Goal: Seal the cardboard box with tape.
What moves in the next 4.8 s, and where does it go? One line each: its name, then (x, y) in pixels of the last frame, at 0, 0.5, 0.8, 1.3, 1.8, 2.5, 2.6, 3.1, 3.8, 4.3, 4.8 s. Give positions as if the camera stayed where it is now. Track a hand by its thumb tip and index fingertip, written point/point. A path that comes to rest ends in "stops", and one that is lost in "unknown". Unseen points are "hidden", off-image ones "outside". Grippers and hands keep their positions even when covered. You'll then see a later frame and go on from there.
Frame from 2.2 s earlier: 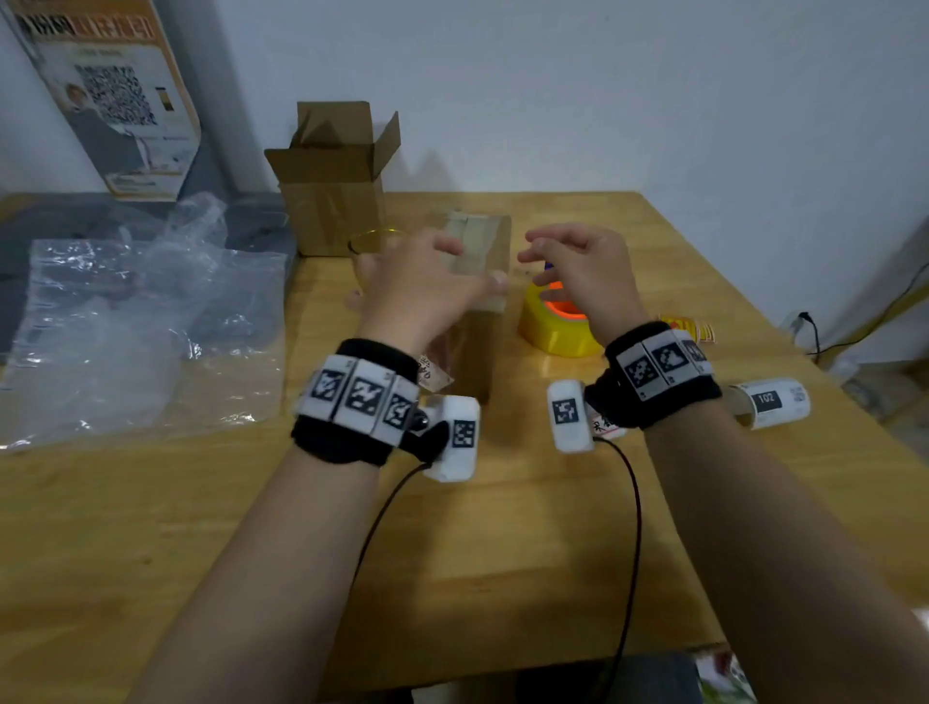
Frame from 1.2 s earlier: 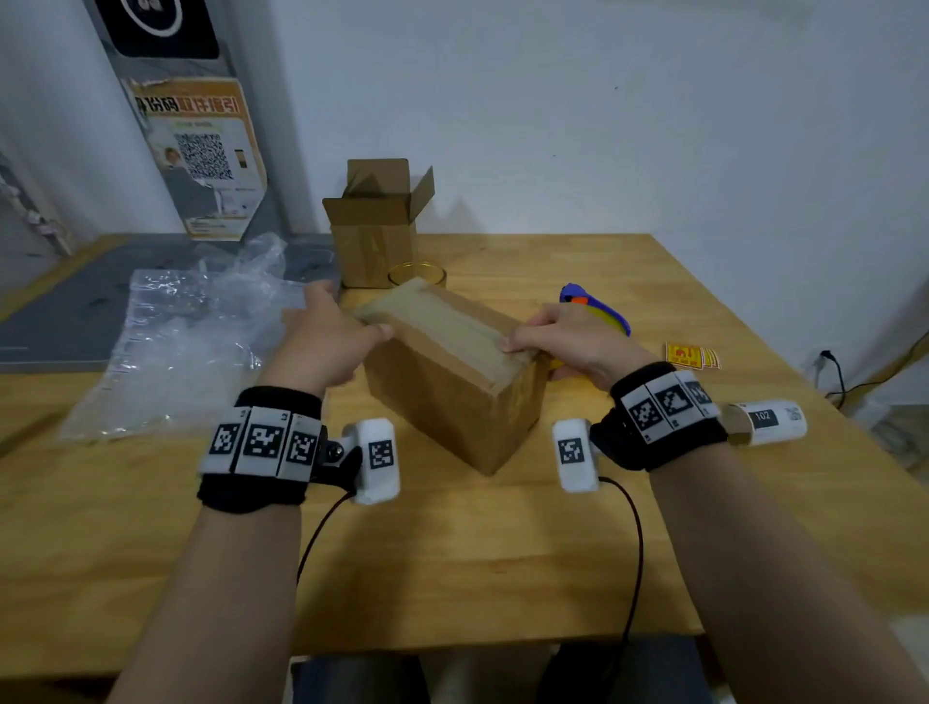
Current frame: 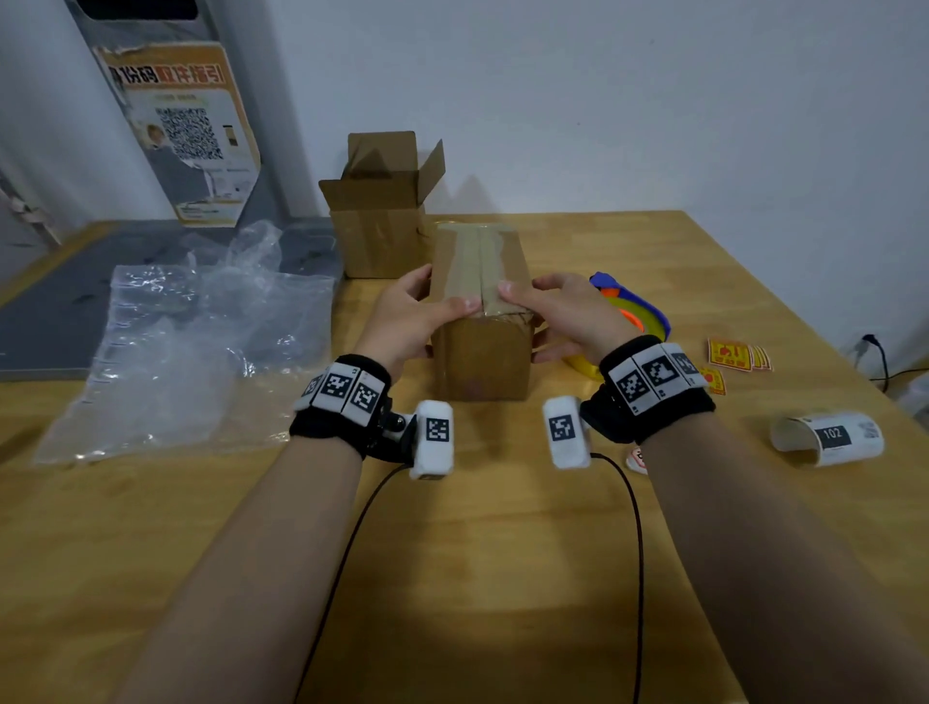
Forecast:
closed cardboard box: (480, 312) (495, 301) (503, 315) (502, 313) (510, 332) stops
blue and orange tape dispenser with yellow roll: (627, 319) (627, 319) (627, 319) (634, 342) (649, 265) (734, 261) (736, 263) (758, 294) (749, 290) (762, 305) (724, 264)
left hand: (479, 296)/(434, 265) (495, 278)/(451, 269) (492, 294)/(446, 270) (487, 290)/(445, 272) (526, 205)/(544, 239) (519, 142)/(545, 206) (517, 140)/(544, 206) (529, 168)/(555, 215) (486, 161)/(521, 230) (506, 209)/(522, 233) (514, 223)/(532, 249)
right hand: (495, 283)/(529, 286) (509, 272)/(528, 288) (576, 284)/(578, 304) (627, 337)/(650, 344) (627, 260)/(640, 224) (655, 222)/(682, 165) (653, 221)/(679, 164) (656, 230)/(680, 176) (665, 223)/(676, 165) (665, 233)/(672, 173) (682, 235)/(710, 178)

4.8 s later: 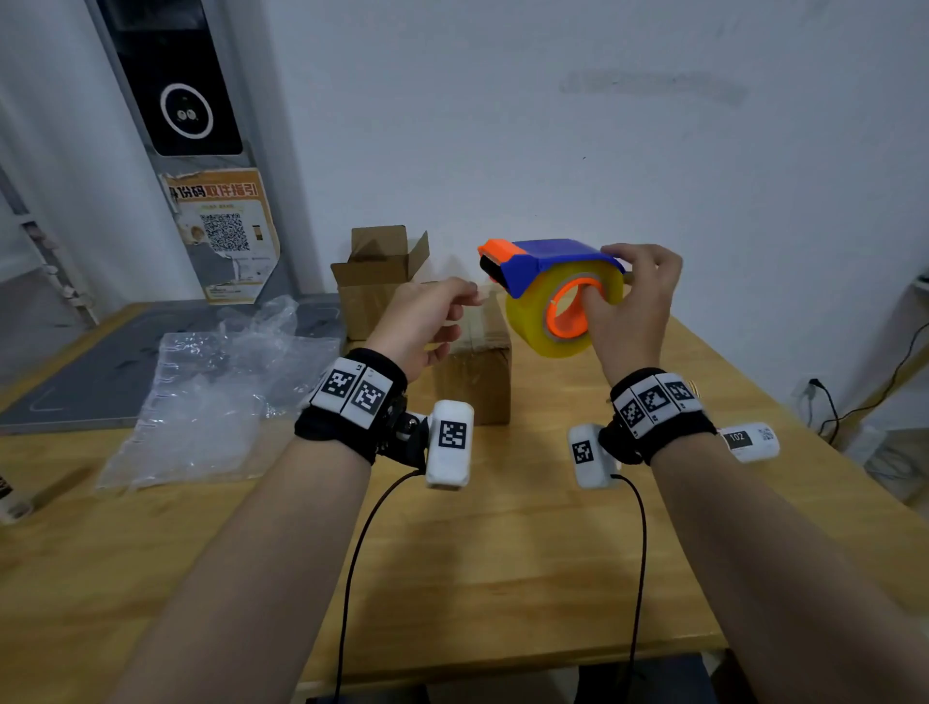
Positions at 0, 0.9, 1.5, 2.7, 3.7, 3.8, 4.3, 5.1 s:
closed cardboard box: (473, 360) (473, 360) (473, 360) (473, 360) (465, 347) (467, 344) (465, 332) (468, 337)
blue and orange tape dispenser with yellow roll: (559, 293) (557, 297) (612, 330) (593, 336) (555, 344) (554, 346) (569, 349) (586, 350)
left hand: (473, 285)/(486, 301) (457, 285)/(464, 314) (415, 337)/(420, 358) (424, 344)/(428, 355) (473, 337)/(473, 326) (473, 332)/(473, 327) (482, 337)/(489, 312) (476, 344)/(507, 324)
right hand: (591, 291)/(602, 254) (588, 307)/(605, 269) (639, 342)/(658, 304) (621, 347)/(632, 317) (575, 353)/(596, 322) (571, 358)/(595, 326) (581, 371)/(568, 313) (610, 365)/(577, 315)

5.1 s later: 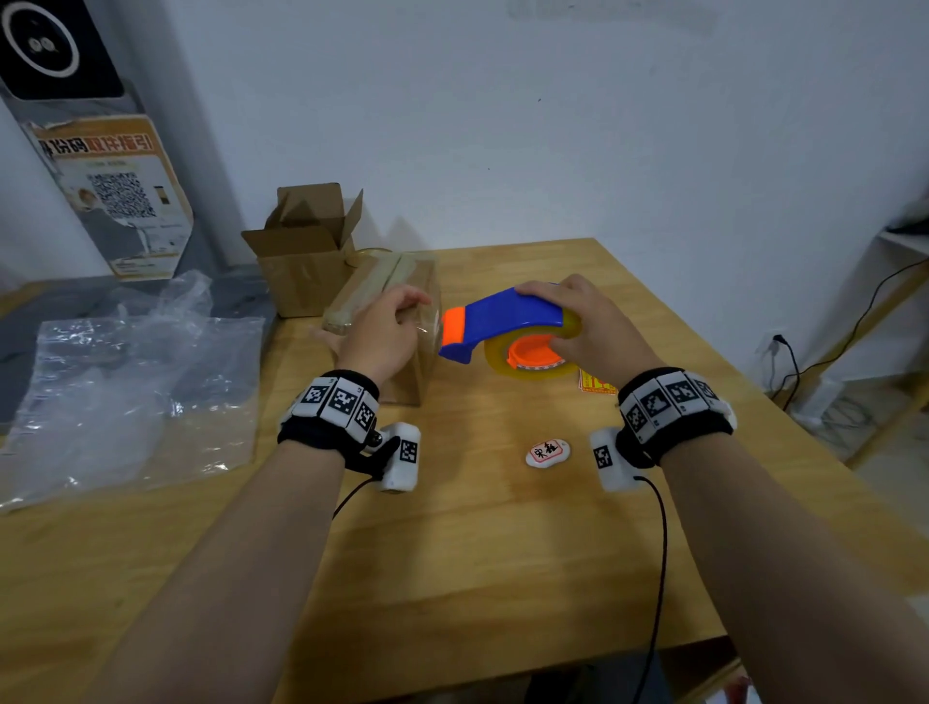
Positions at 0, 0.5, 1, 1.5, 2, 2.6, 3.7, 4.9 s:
blue and orange tape dispenser with yellow roll: (520, 331) (502, 335) (506, 354) stops
left hand: (404, 323)/(439, 300) (406, 332)/(454, 345) (345, 305)/(317, 271) (356, 304)/(336, 307) (399, 307)/(361, 304) (380, 306)/(392, 319) (359, 334)/(368, 320) (394, 336)/(391, 312)
right hand: (556, 343)/(517, 287) (533, 304)/(481, 282) (515, 341)/(532, 348) (484, 288)/(518, 292) (401, 302)/(434, 294) (436, 294)/(434, 307) (449, 287)/(440, 305) (414, 352)/(408, 308)

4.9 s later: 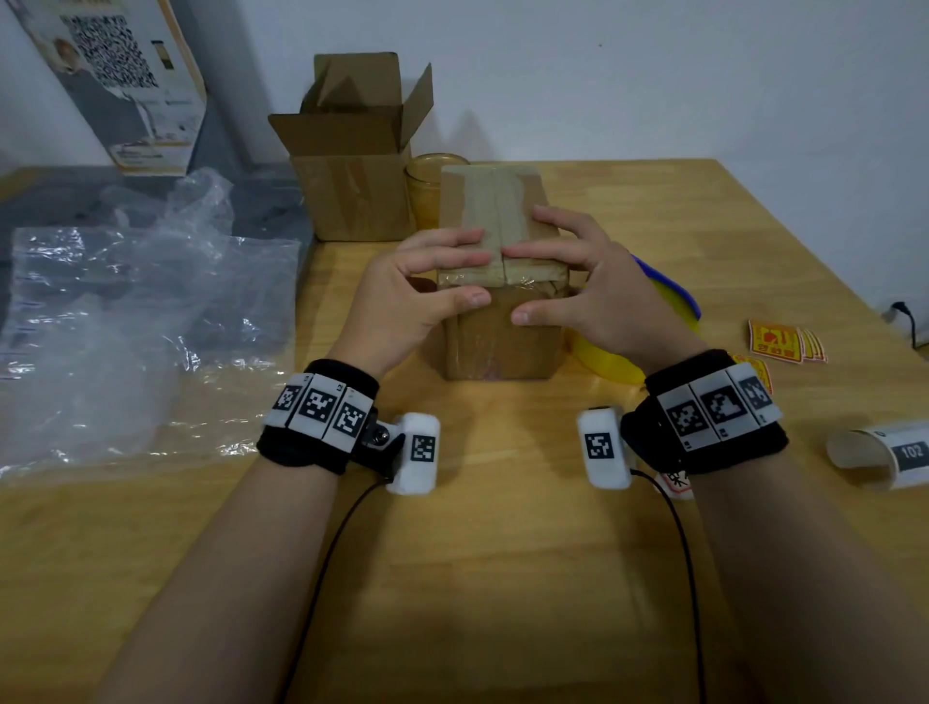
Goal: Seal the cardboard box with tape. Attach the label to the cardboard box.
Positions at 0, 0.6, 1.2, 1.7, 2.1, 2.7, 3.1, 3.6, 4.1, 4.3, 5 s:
closed cardboard box: (499, 276) (498, 274) (498, 273) (498, 272) (496, 272) (476, 354) (540, 398) stops
white 102 shipping label: (890, 454) (890, 454) (890, 454) (890, 454) (890, 454) (890, 454) (860, 450) (825, 444) (829, 337) (795, 301) (705, 359)
white 102 shipping label: hidden hidden hidden hidden hidden hidden hidden hidden outside outside (865, 477)
left hand: (486, 294)/(484, 258) (463, 280)/(478, 238) (445, 290)/(463, 238) (435, 285)/(457, 247) (428, 278)/(453, 248) (416, 312)/(440, 299) (537, 283)/(580, 291) (696, 365)/(754, 370) (771, 341)/(790, 364) (761, 293)/(764, 328) (682, 324)/(665, 343)
right hand: (512, 320)/(507, 253) (498, 301)/(505, 248) (552, 300)/(536, 246) (565, 303)/(542, 251) (564, 276)/(536, 253) (563, 336)/(520, 308) (733, 360)/(697, 353) (883, 449)/(820, 386) (805, 352)/(842, 285) (755, 359)/(797, 261) (778, 402)/(815, 364)

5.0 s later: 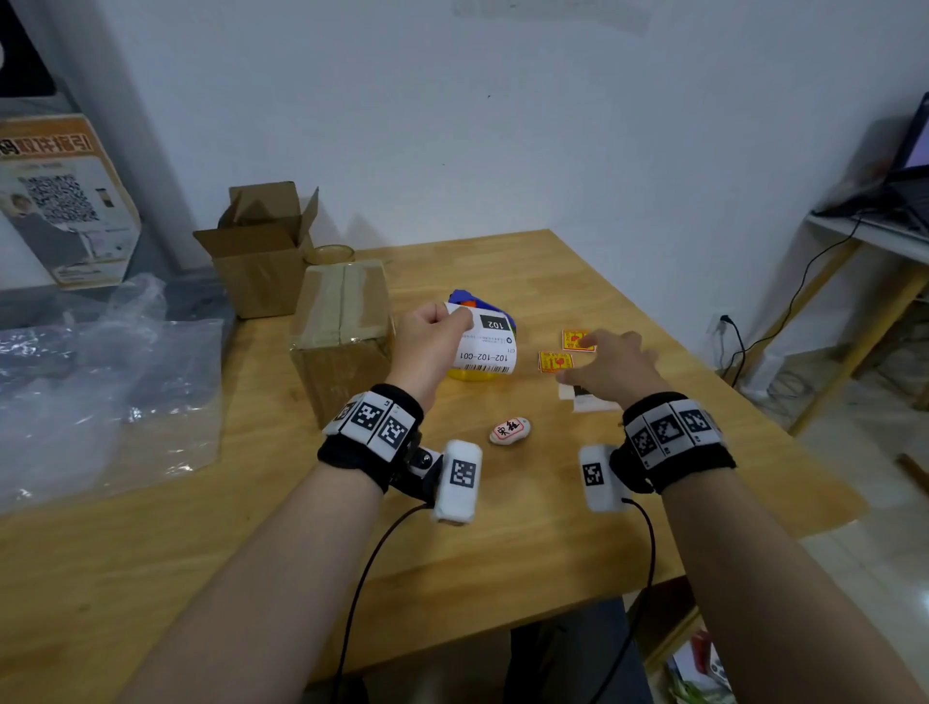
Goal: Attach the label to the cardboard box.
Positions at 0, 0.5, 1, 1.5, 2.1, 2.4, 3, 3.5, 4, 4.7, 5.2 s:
white 102 shipping label: (485, 341) (399, 317) (370, 328) (349, 329) (362, 243) (356, 247) (362, 240) stops
white 102 shipping label: (588, 395) (572, 384) (551, 370) stops
left hand: (466, 322)/(448, 330) (383, 308)/(366, 302) (358, 325)/(356, 329) (327, 307)/(310, 286) (349, 232)/(358, 223) (341, 239)/(348, 233) (346, 245)/(357, 229) (351, 245)/(364, 231) (357, 249)/(371, 235) stops
right hand: (555, 368)/(580, 344) (411, 283)/(407, 291) (375, 300)/(386, 302) (376, 313)/(390, 310) (362, 246)/(374, 241) (361, 249)/(359, 258) (373, 242)/(363, 248) stops

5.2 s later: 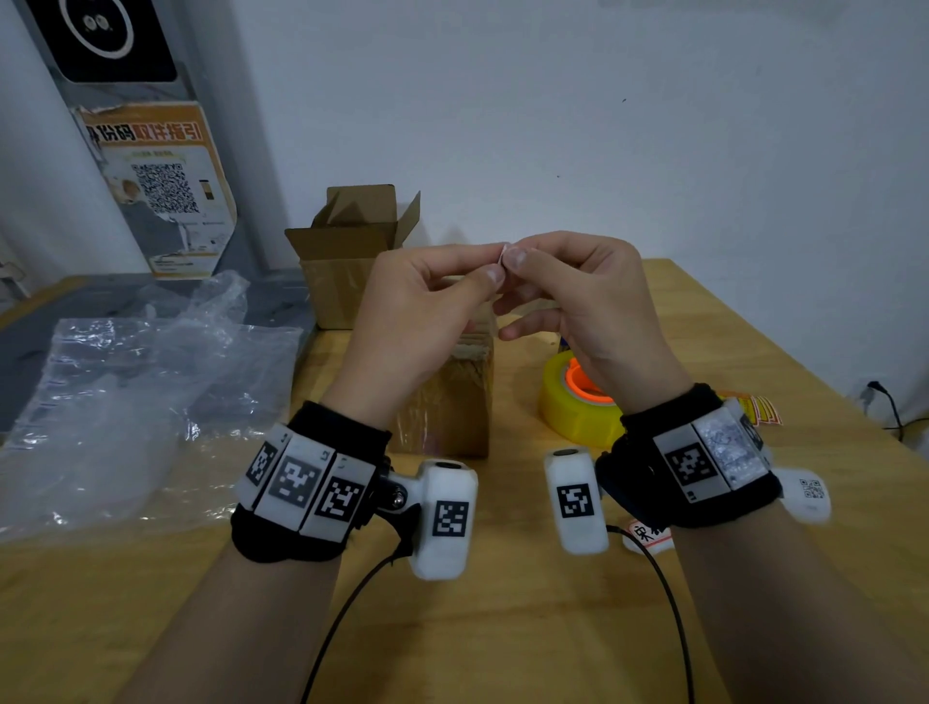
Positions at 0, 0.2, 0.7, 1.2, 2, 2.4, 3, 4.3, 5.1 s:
white 102 shipping label: (502, 258) (504, 258) (503, 257) (506, 298) (459, 248) (458, 250) (468, 248) (516, 295) (484, 317)
translucent label backing paper: hidden hidden hidden hidden (531, 234) (554, 250) (715, 275) hidden hidden
left hand: (495, 266)/(512, 238) (496, 264)/(513, 238) (496, 264)/(511, 235) (494, 259)/(509, 253) (410, 247)/(426, 244) (398, 255)/(426, 252) (407, 245)/(418, 246) (434, 245)/(464, 273) (443, 264)/(441, 245)
right hand: (510, 258)/(503, 267) (506, 261)/(506, 266) (509, 257)/(503, 263) (509, 265)/(510, 273) (567, 244)/(564, 252) (602, 250)/(594, 248) (638, 254)/(644, 256) (550, 283)/(565, 285) (519, 321)/(499, 314)

